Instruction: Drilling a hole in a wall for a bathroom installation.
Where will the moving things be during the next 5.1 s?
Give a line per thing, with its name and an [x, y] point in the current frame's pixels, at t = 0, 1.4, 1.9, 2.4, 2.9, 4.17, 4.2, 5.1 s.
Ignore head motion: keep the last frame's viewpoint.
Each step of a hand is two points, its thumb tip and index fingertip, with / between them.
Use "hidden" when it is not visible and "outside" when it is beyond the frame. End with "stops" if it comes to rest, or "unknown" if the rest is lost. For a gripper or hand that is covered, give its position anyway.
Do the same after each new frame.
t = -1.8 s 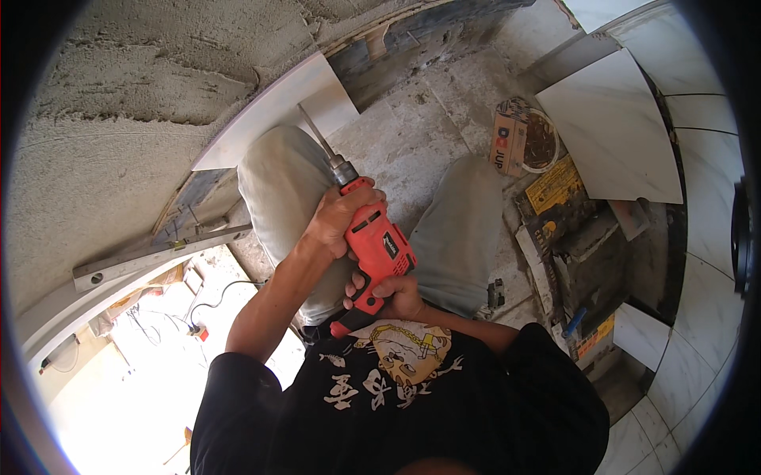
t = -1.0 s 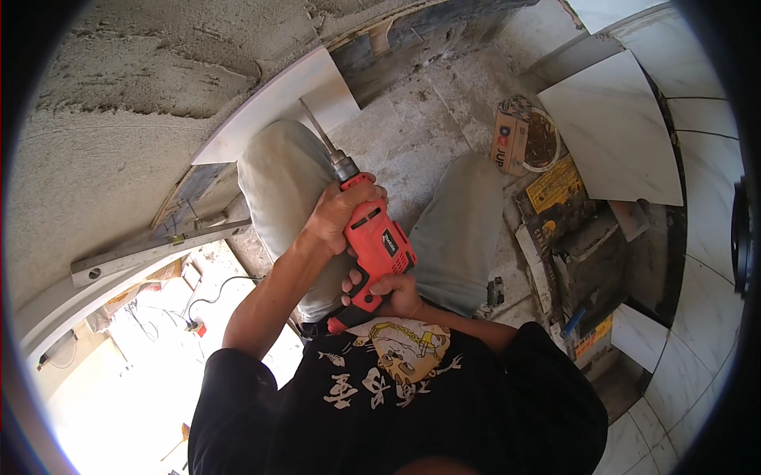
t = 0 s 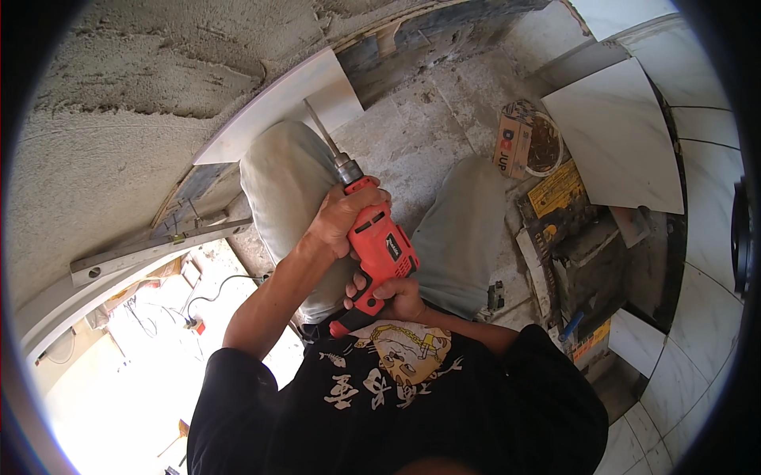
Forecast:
left hand: [382, 192]/[378, 183] [383, 191]/[378, 183] [383, 192]/[379, 183] [383, 191]/[379, 184] [383, 190]/[379, 184] [386, 195]/[382, 199] stops

